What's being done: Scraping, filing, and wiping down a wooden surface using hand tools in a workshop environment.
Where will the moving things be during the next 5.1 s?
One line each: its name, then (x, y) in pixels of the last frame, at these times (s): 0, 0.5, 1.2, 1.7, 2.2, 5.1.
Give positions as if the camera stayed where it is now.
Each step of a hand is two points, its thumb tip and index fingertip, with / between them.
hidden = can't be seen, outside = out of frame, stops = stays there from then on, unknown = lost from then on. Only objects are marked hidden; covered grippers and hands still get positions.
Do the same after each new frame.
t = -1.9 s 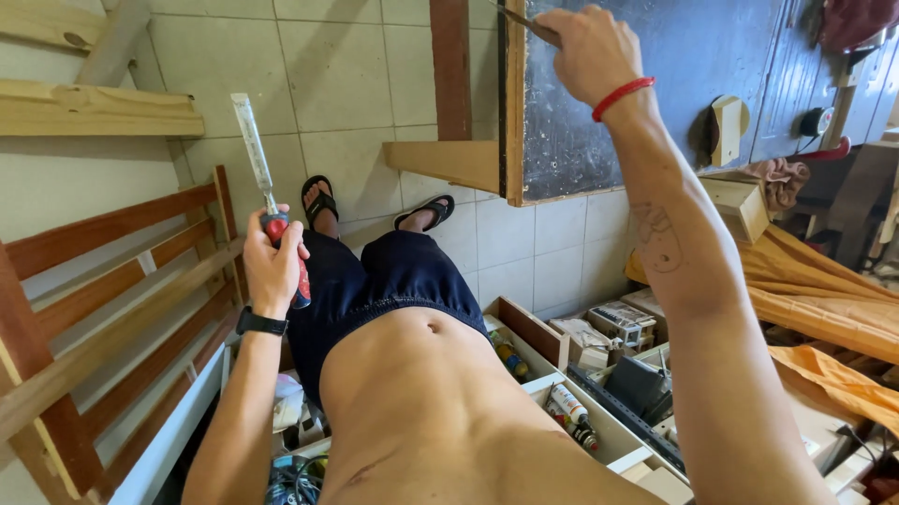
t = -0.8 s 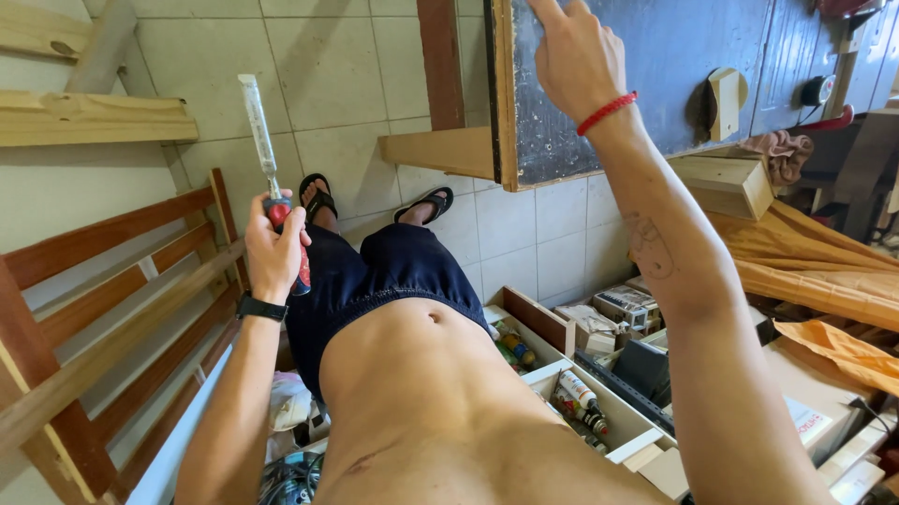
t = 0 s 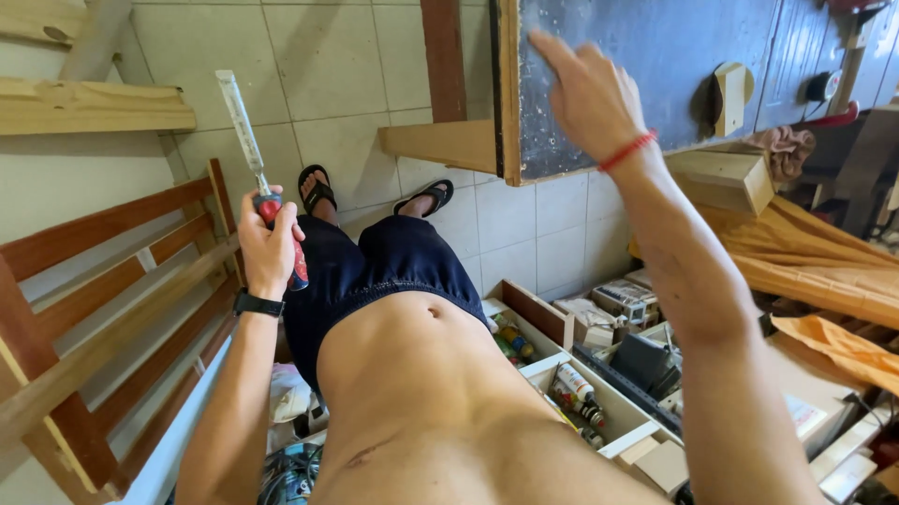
chisel with red and blue handle: (261, 181) (275, 173) (331, 140) (370, 143) (424, 169) (617, 161)
putty knife with wooden handle: (530, 114) (528, 179) (591, 208) (552, 228) (559, 202) hidden
left hand: (290, 206)/(284, 195) (304, 199)/(296, 186) (354, 169)/(349, 156) (392, 171)/(385, 158) (445, 193)/(435, 176) (630, 192)/(621, 165)
right hand: (566, 76)/(532, 40) (559, 224)/(535, 189) (598, 252)/(602, 215) (569, 258)/(563, 230) (569, 238)/(568, 211) (711, 232)/(727, 209)

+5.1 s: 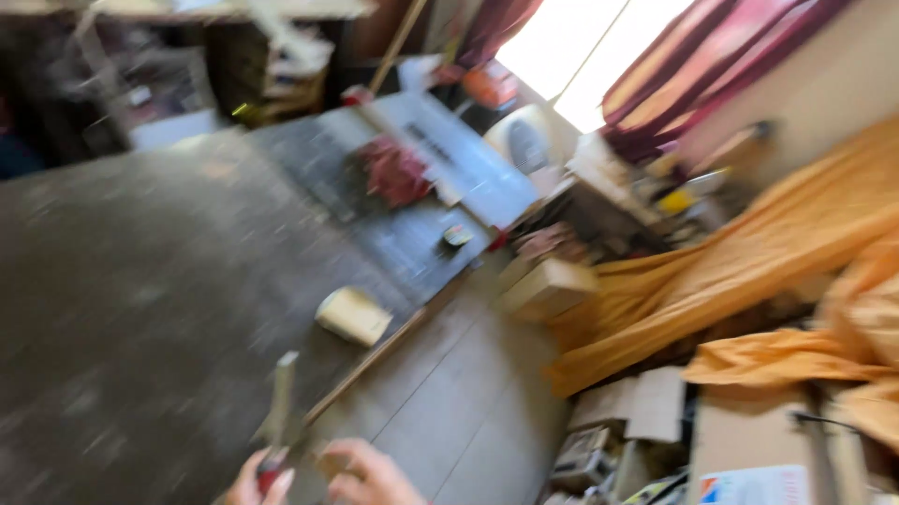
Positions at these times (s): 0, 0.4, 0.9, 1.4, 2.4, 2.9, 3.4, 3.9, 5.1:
chisel with red and blue handle: (274, 442) (239, 479) (168, 481) (109, 491) (81, 472) (87, 453) (77, 459) (67, 472) (67, 472)
putty knife with wooden handle: hidden (311, 444) (227, 429) (153, 435) (118, 456) stops
wooden sanding block with round sandpaper: (354, 317) (354, 317) (354, 317) (354, 317) (354, 317) (354, 317) (349, 292) (412, 301) (308, 372)
left hand: (285, 472)/(269, 448) (255, 495)/(248, 480) (183, 504)/(162, 484) outside/(98, 493) (117, 489)/(64, 485) (120, 471)/(78, 470) (117, 481)/(80, 487) outside outside
right hand: (342, 471)/(336, 437) (332, 494)/(333, 455) (243, 469)/(250, 435) (157, 500)/(171, 430) (282, 373)/(278, 345) (339, 350)/(343, 293) (357, 309)/(349, 284) (423, 287)/(401, 289) (321, 378)/(293, 365)

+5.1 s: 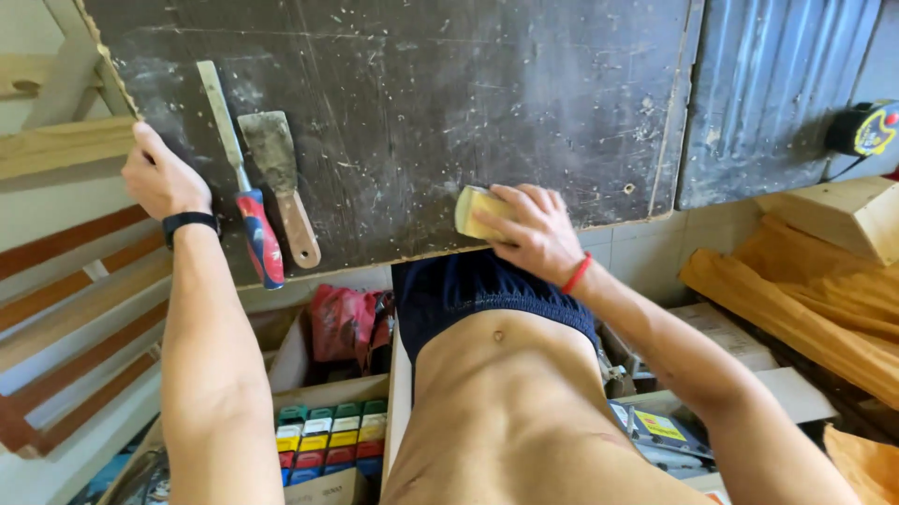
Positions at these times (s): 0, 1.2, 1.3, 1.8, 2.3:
wooden sanding block with round sandpaper: (489, 216) (501, 178) (492, 156) (482, 210) (475, 170)
left hand: (133, 123)/(170, 157) (133, 114)/(168, 135) (133, 114)/(166, 130) (133, 114)/(169, 148) (135, 117)/(174, 147)
right hand: (496, 233)/(478, 206) (502, 203)/(483, 171) (495, 190)/(476, 161) (491, 231)/(465, 202) (466, 201)/(462, 179)

